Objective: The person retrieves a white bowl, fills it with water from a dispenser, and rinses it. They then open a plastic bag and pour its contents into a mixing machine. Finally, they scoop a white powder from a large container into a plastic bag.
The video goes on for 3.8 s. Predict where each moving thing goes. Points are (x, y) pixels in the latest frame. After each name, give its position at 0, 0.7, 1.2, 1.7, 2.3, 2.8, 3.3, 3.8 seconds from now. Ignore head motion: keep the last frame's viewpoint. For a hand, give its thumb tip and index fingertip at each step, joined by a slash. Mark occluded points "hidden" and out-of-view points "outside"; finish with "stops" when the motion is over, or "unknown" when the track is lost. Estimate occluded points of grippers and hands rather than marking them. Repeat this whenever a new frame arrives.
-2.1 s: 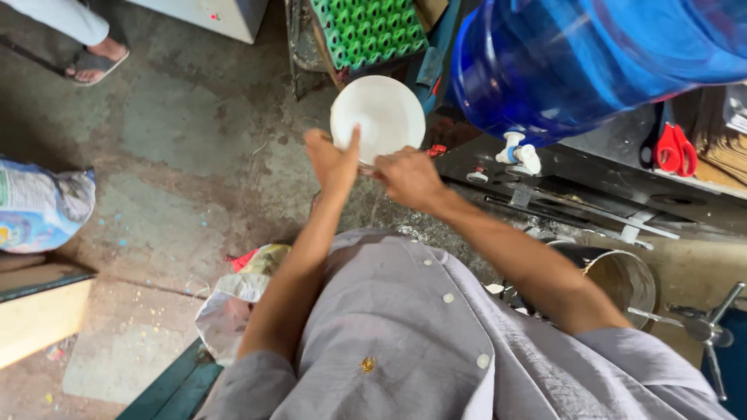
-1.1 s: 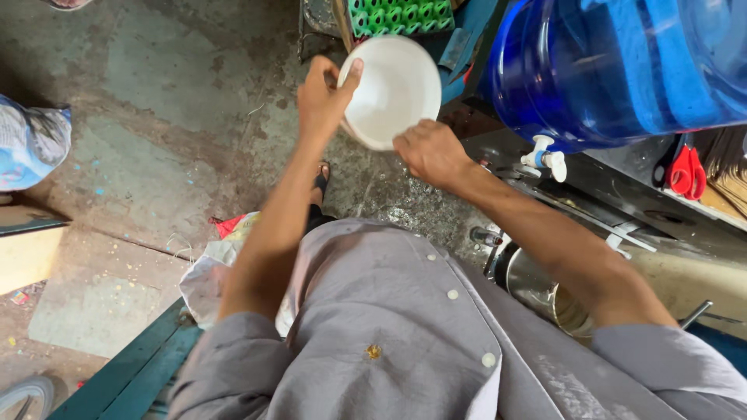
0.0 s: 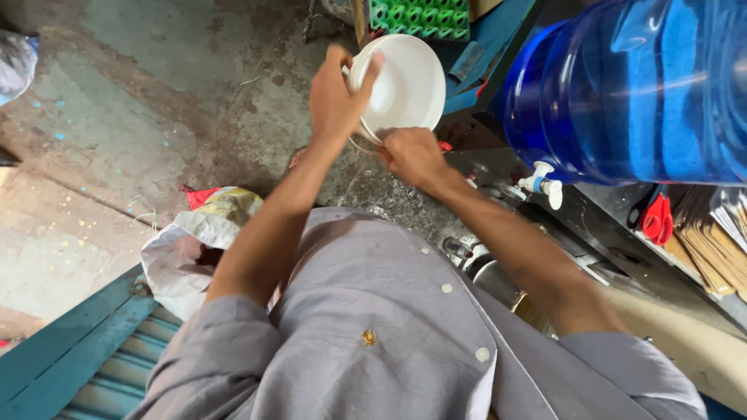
small white plastic bucket: (396, 90) (393, 123) (412, 133) (403, 113) (387, 115) (390, 77) (368, 107) (388, 65)
left hand: (380, 67)/(349, 77) (378, 93)/(359, 99) (391, 110)/(378, 115) (390, 81)/(364, 90) (369, 80)/(343, 94) (362, 42)/(343, 62) (349, 72)/(335, 75) (357, 37)/(333, 59)
right hand: (384, 156)/(384, 143) (361, 170)/(351, 158) (361, 143)/(356, 133) (359, 116)/(352, 110) (388, 151)/(399, 156) (400, 145)/(394, 132) (407, 137)/(404, 113) (375, 136)/(374, 124)

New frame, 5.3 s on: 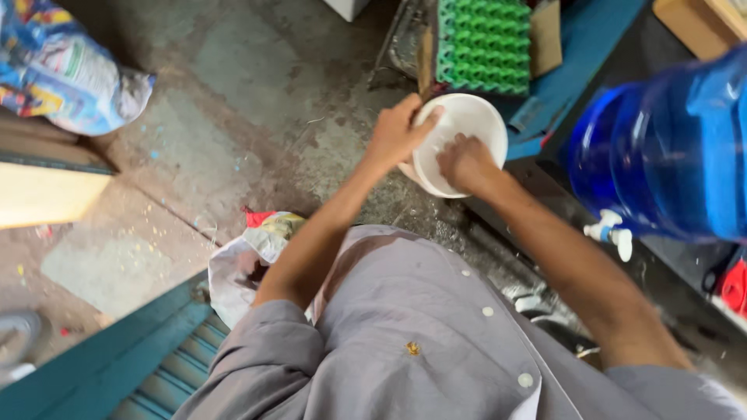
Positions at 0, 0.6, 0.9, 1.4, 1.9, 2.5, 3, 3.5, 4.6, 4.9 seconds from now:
small white plastic bucket: (456, 145) (438, 159) (403, 133) (432, 154) (408, 154) (353, 143) (414, 148) (412, 144) (493, 212) (511, 222)
left hand: (438, 114)/(419, 117) (415, 134)/(396, 147) (388, 112)/(372, 126) (397, 121)/(381, 138) (384, 144)/(370, 152) (362, 153)/(346, 137) (433, 162)/(431, 149) (422, 155)/(406, 149) (466, 215)/(457, 201) (484, 224)/(475, 216)
right hand: (442, 171)/(449, 168) (422, 174)/(409, 169) (432, 153)/(427, 146) (451, 157)/(448, 149) (454, 209)/(456, 199) (476, 349)/(473, 348) unknown

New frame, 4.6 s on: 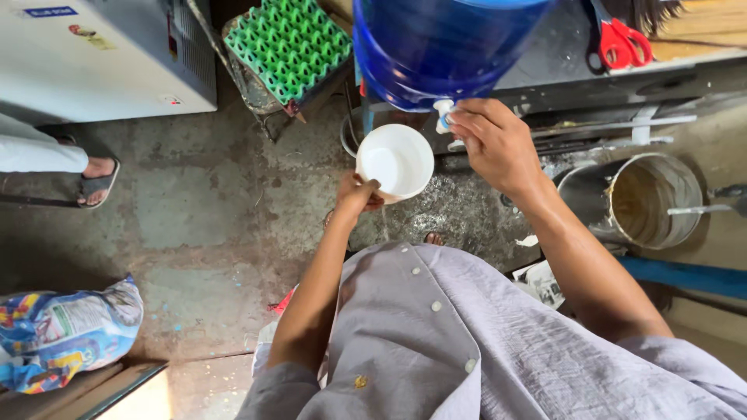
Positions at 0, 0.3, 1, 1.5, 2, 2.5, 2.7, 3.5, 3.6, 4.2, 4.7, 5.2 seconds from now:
small white plastic bucket: (394, 162) (414, 157) (415, 162) (416, 161) (409, 163) (397, 159) (377, 172) (342, 200) (348, 196) (355, 180) (347, 191) (343, 172)
white dispenser tap handle: (449, 120) (452, 114) (461, 125) (461, 120) (453, 114) (470, 130) (470, 130) hidden hidden hidden hidden hidden
round metal basin: (350, 134) (350, 134) (350, 134) (350, 134) (350, 134) (350, 134) (350, 134) (350, 134) (350, 134) (364, 133) (362, 143) (348, 149)
left hand: (376, 184)/(363, 178) (394, 178)/(386, 177) (392, 180)/(380, 175) (390, 179)/(379, 169) (384, 173)/(375, 165) (372, 172)/(368, 158) (346, 176)/(345, 166) (299, 163)/(296, 170) (312, 165)/(311, 170) (356, 148)/(353, 147) (350, 161)/(348, 161) (351, 165)/(351, 167)
right hand: (455, 127)/(454, 116) (462, 110)/(456, 101) (485, 140)/(488, 128) (477, 130)/(468, 115) (473, 112)/(456, 103) (449, 159)/(473, 141) (401, 189)/(412, 183) (340, 219)/(342, 224) (345, 212)/(348, 217) (342, 198)/(346, 199) (338, 208)/(343, 210) (333, 179)/(341, 185)

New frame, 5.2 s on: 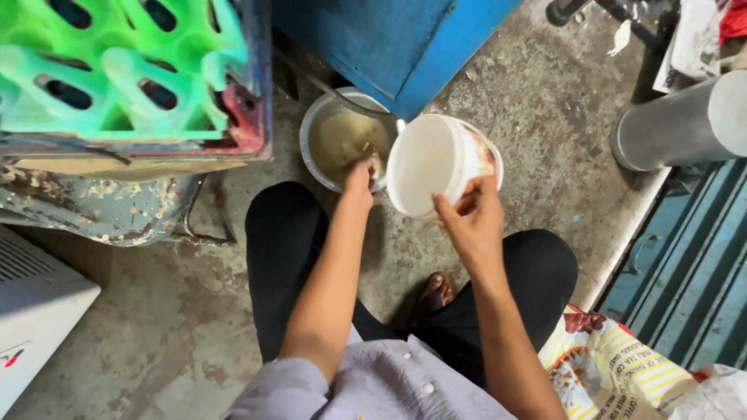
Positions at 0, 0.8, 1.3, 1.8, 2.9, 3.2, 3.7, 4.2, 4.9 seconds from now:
small white plastic bucket: (441, 166) (381, 155) (374, 156) (422, 187) (446, 201) (441, 169) outside hidden hidden
round metal basin: (347, 140) (333, 165) (323, 163) (354, 136) (351, 74) (358, 87) (358, 87) (358, 87) hidden
left hand: (366, 158)/(369, 160) (361, 104)/(359, 102) (366, 117)/(360, 112) (344, 155)/(333, 155) (346, 93)/(341, 94) (354, 118)/(347, 122) (297, 223)/(288, 213) unknown
right hand: (437, 195)/(462, 190) (343, 179)/(368, 172) (343, 196)/(363, 190) (424, 216)/(436, 222) (458, 240)/(457, 234) (464, 219)/(461, 210) outside unknown

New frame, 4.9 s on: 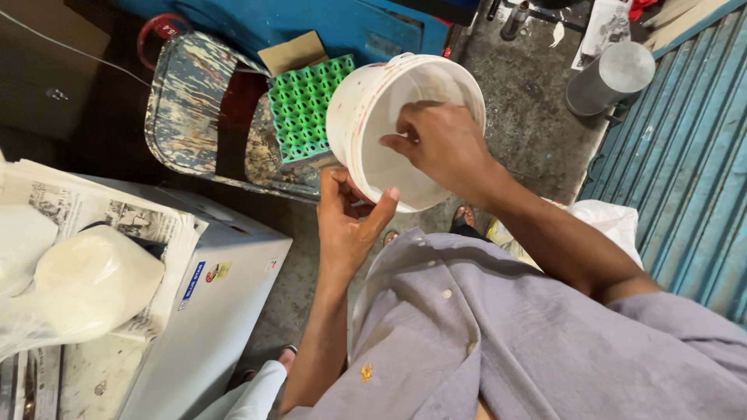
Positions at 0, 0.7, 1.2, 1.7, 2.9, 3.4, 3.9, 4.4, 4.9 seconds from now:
small white plastic bucket: (404, 131) (363, 154) (315, 96) (402, 37) outside outside hidden hidden hidden
left hand: (394, 192)/(363, 180) (372, 211)/(341, 201) (352, 148)/(319, 147) (423, 110)/(409, 78) outside outside outside outside (27, 337)/(31, 341)
right hand: (384, 142)/(407, 134) (352, 149)/(354, 139) (447, 87)/(449, 87) (410, 66)/(402, 73) unknown

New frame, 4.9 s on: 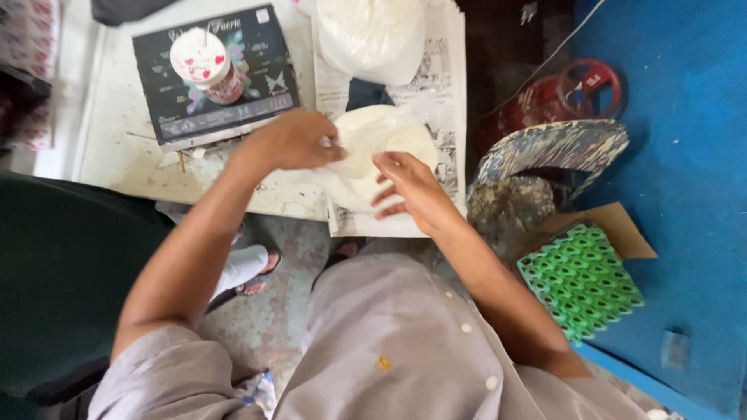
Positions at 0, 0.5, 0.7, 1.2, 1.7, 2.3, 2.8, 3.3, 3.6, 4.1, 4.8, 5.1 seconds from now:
clear plastic bag of white powder: (376, 154) (373, 149) (376, 155) (380, 155) (381, 149) (403, 134) (465, 292) outside outside outside outside outside
left hand: (344, 156)/(329, 147) (269, 97)/(282, 110) (328, 139)/(282, 78) (329, 123)/(342, 130) (377, 175)/(374, 143) (396, 153)/(421, 145) (586, 376)/(612, 395) outside outside outside outside outside
right hand: (385, 165)/(380, 166) (453, 142)/(429, 137) (404, 146)/(431, 124) (439, 125)/(434, 132) (459, 199)/(463, 194) (440, 191)/(420, 196) (478, 354)/(474, 295) outside outside outside outside outside

